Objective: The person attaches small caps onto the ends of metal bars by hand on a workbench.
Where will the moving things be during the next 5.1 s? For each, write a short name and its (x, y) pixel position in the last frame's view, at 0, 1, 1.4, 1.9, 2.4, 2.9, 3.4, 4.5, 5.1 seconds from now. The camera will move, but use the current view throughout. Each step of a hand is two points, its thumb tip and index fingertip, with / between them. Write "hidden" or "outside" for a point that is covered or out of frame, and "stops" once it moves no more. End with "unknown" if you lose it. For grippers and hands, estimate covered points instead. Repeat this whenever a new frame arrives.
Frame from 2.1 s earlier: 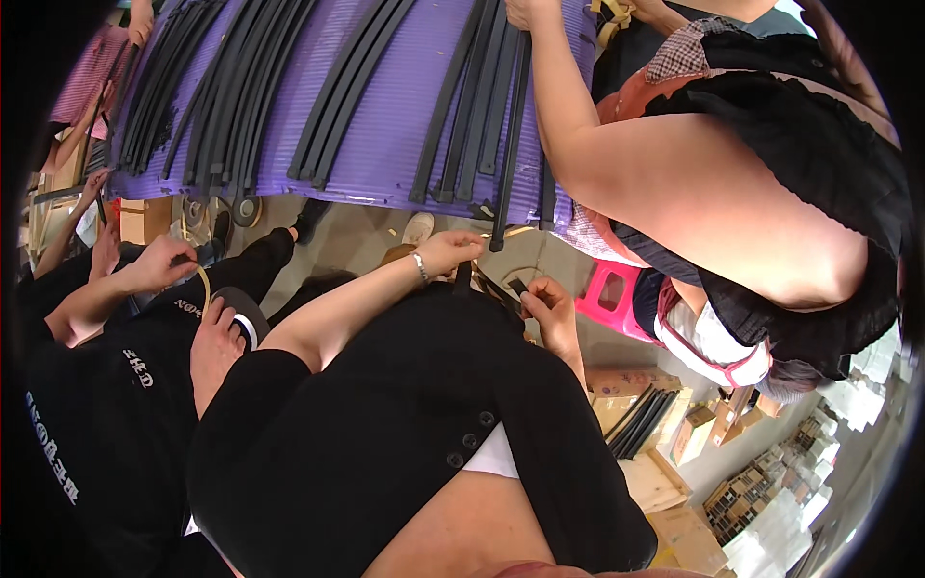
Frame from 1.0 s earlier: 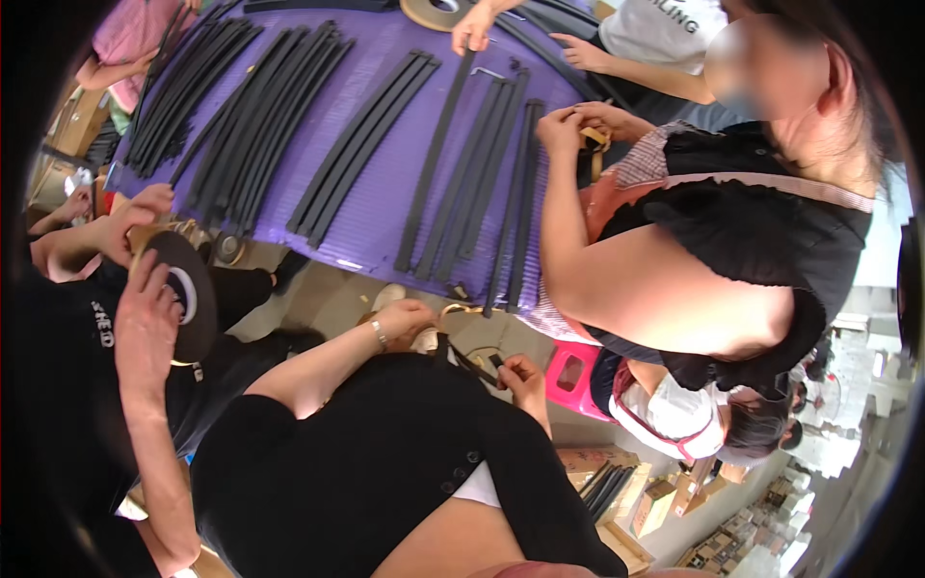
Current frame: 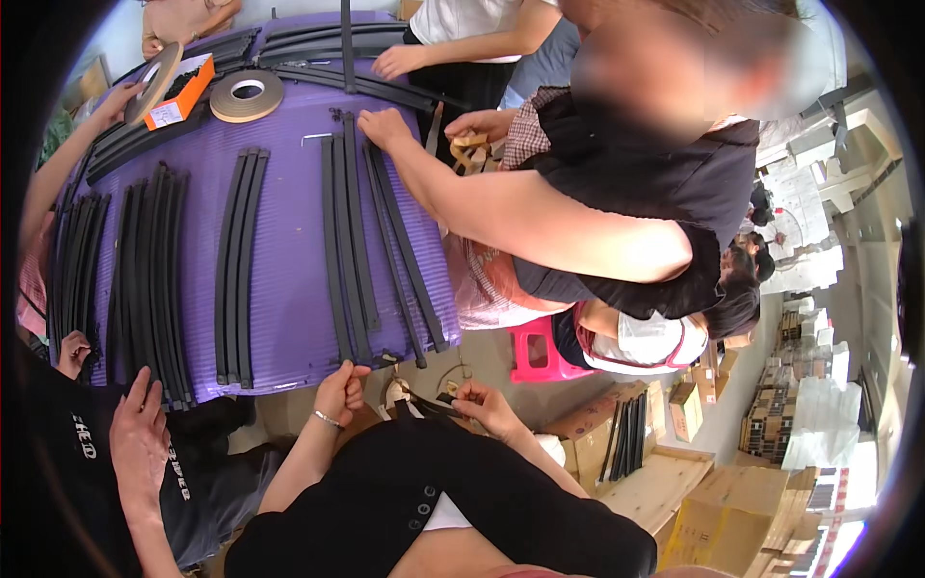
black adhesive strip: (434, 406) (443, 410) (440, 401) (434, 408) (390, 412) (384, 429) (400, 433) (394, 423) (401, 423)
black metal bar: (331, 249) (331, 249) (331, 249) (331, 249) (331, 249) (331, 249) (319, 235) (275, 253) (275, 253)
black metal bar: (347, 246) (347, 246) (347, 246) (347, 246) (347, 246) (347, 246) (347, 246) (320, 246) (286, 221)
left hand: (346, 361)/(364, 373) (373, 389)/(381, 386) (334, 360)/(337, 362) (339, 287)/(320, 289) (337, 282)/(318, 284) (336, 258)/(316, 259) (352, 248)/(336, 247) (337, 267)/(310, 258) (300, 241)/(302, 242)
right hand: (453, 403)/(457, 403) (459, 406)/(464, 405) (462, 398)/(467, 395) (456, 400)/(461, 397) (407, 403)/(413, 402) (400, 421)/(405, 421) (415, 424)/(419, 423) (411, 416)/(416, 416) (420, 409)/(424, 410)

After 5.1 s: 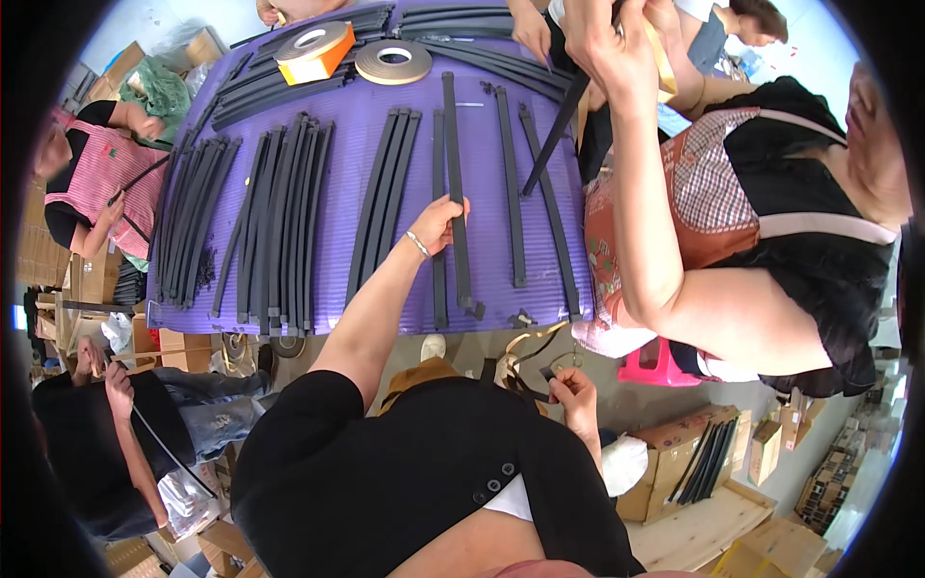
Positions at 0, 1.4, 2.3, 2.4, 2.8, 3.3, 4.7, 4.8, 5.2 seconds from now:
black adhesive strip: (532, 392) (530, 389) (506, 359) (508, 357) (541, 367) (548, 371) (550, 380) (552, 377) (559, 376)
black metal bar: (438, 217) (438, 217) (438, 217) (438, 217) (438, 217) (438, 217) (444, 247) (444, 239) (444, 239)
black metal bar: (455, 188) (466, 144) (481, 153) (482, 146) (484, 152) (491, 159) (492, 185) stops
left hand: (461, 209)/(464, 210) (471, 160)/(474, 163) (485, 177)/(491, 179) (487, 176)/(492, 178) (488, 171)/(474, 170) (493, 178)/(478, 171) (445, 236)/(430, 238) (431, 218)/(428, 220) (430, 158)/(435, 158)
right hand: (552, 381)/(555, 383) (550, 382)/(554, 383) (505, 288)/(513, 288) (511, 290)/(518, 289) (565, 344)/(569, 340) (569, 350)/(571, 346) (578, 359)/(578, 354) stops

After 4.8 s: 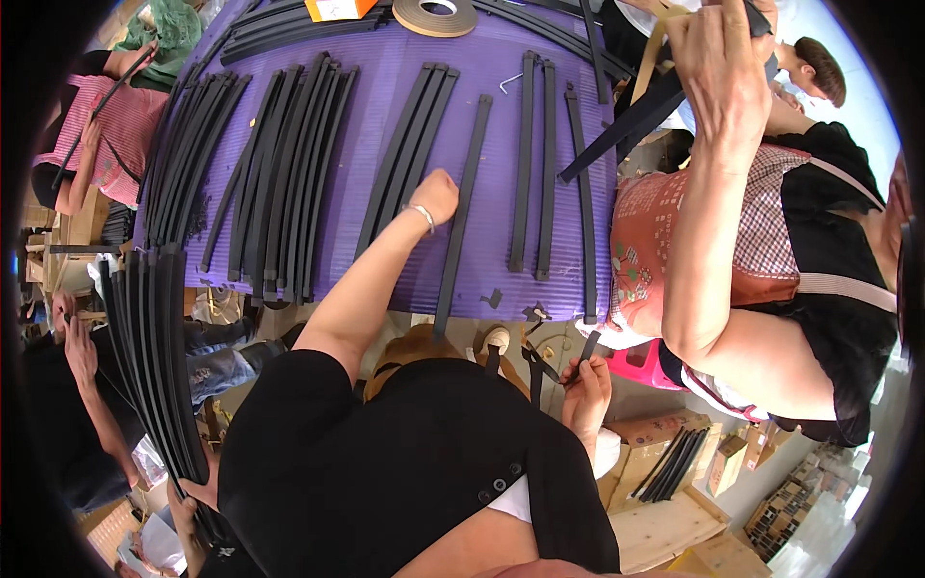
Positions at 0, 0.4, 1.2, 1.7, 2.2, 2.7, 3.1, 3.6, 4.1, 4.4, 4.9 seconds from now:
left hand: (451, 185)/(447, 187) (459, 120)/(465, 121) (474, 102)/(478, 100) (473, 96)/(475, 97) (479, 97)/(480, 97) (477, 105)/(481, 99) (479, 106)/(483, 99) (476, 109)/(481, 102) (474, 107)/(472, 104) (473, 107)/(471, 103) (483, 167)/(459, 151)
right hand: (586, 363)/(586, 357) (587, 362)/(588, 354) (579, 355)/(581, 348) (557, 369)/(558, 364) unknown

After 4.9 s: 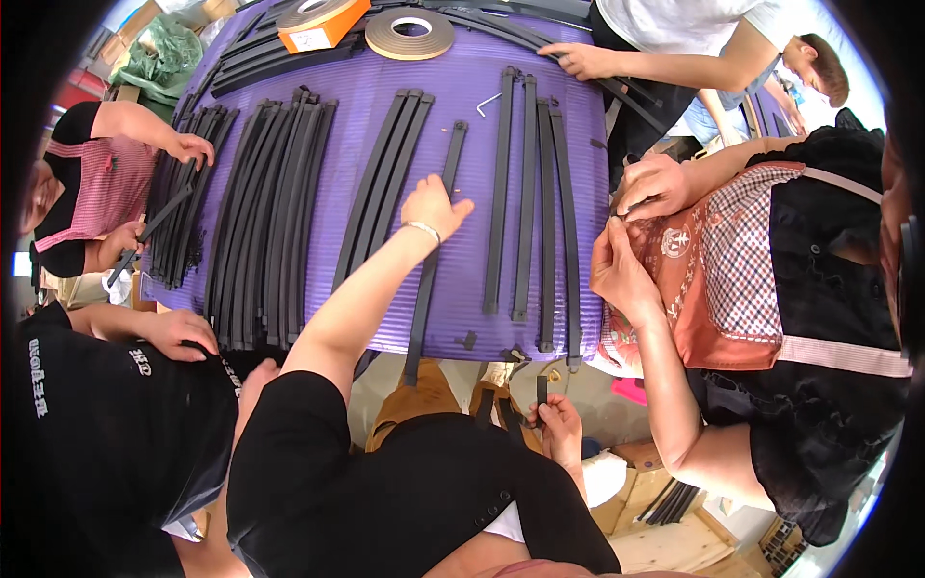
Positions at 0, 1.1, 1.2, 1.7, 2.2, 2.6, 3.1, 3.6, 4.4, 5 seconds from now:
black adhesive strip: hidden (536, 391) (535, 389) (546, 367) (547, 364) (539, 362) (536, 359) (529, 347) (513, 352) (519, 341)
black metal bar: (431, 251) (416, 310) (419, 309) (425, 302) (426, 300) (420, 300) (420, 303) stops
left hand: (461, 199)/(436, 182) (467, 227)/(454, 206) (472, 217)/(460, 193) (468, 202)/(464, 189) (469, 197)/(471, 190) (463, 199)/(466, 191) (464, 200)/(469, 194) (466, 215)/(465, 196) (465, 204)/(464, 199) (469, 200)/(468, 197)

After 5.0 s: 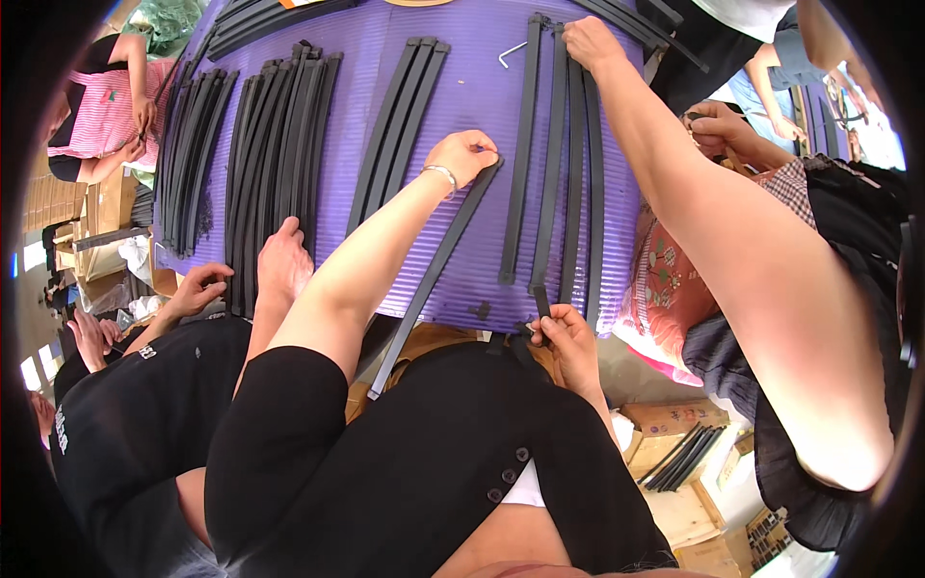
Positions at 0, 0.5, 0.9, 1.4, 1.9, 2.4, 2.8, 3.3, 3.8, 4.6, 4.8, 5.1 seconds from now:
black adhesive strip: (543, 312) (544, 324) (545, 326) (546, 332) (553, 334) (552, 318) (552, 334) (532, 346) (530, 358) (527, 346) (522, 340) (532, 338)
black metal bar: (434, 270) (433, 270) (436, 272) (442, 272) (452, 274) (442, 266) (443, 271) (425, 268) (423, 279) (430, 285) (435, 286) (444, 291)
left hand: (493, 156)/(491, 151) (491, 150)/(492, 144) (503, 186)/(476, 168) (500, 161)/(492, 150) (504, 161)/(498, 154) (496, 165)/(482, 150) (501, 159)/(485, 155) (495, 155)/(476, 146) (492, 162)/(475, 158) (485, 170)/(484, 167) (496, 172)/(492, 167) (504, 175)/(501, 173)
right hand: (544, 318)/(547, 313) (545, 330)/(548, 325) (546, 331)/(548, 326) (546, 339)/(549, 334) (553, 336)/(555, 328) (552, 325)/(554, 319) (552, 341)/(554, 336) (534, 350)/(534, 343) (532, 367)/(533, 360) (528, 355)/(529, 349) (522, 347)/(524, 341) (531, 347)/(533, 341)

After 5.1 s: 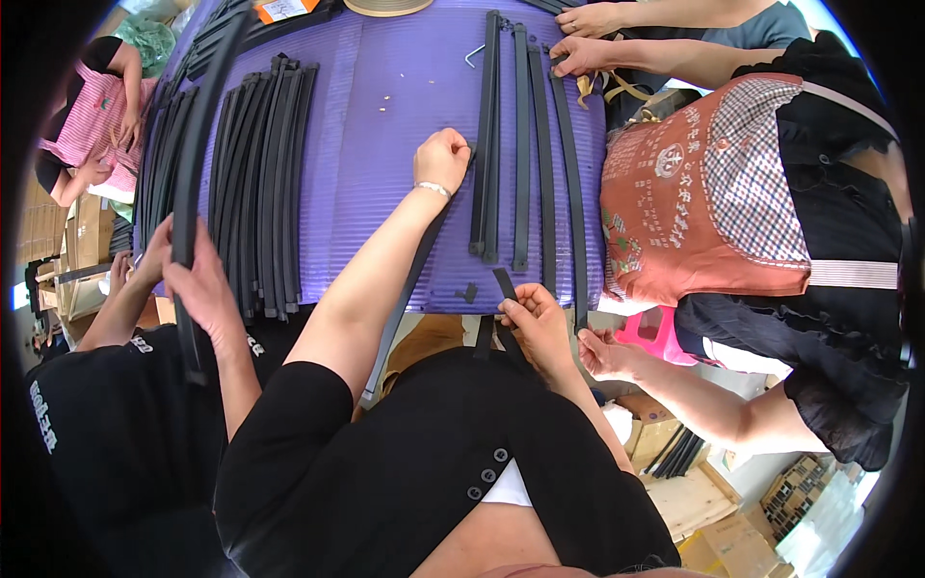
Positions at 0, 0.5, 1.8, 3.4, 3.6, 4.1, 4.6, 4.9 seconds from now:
black adhesive strip: (507, 292) (523, 297) (499, 306) (491, 281) (491, 278) stops
black metal bar: (416, 266) (426, 267) (403, 257) (380, 241) stops
left hand: (462, 145)/(459, 144) (478, 143)/(472, 144) (430, 170)/(426, 167) (454, 151)/(446, 138) stops
right hand: (507, 301)/(509, 296) (522, 304)/(523, 299) (495, 285)/(498, 280) (487, 288)/(492, 282) stops

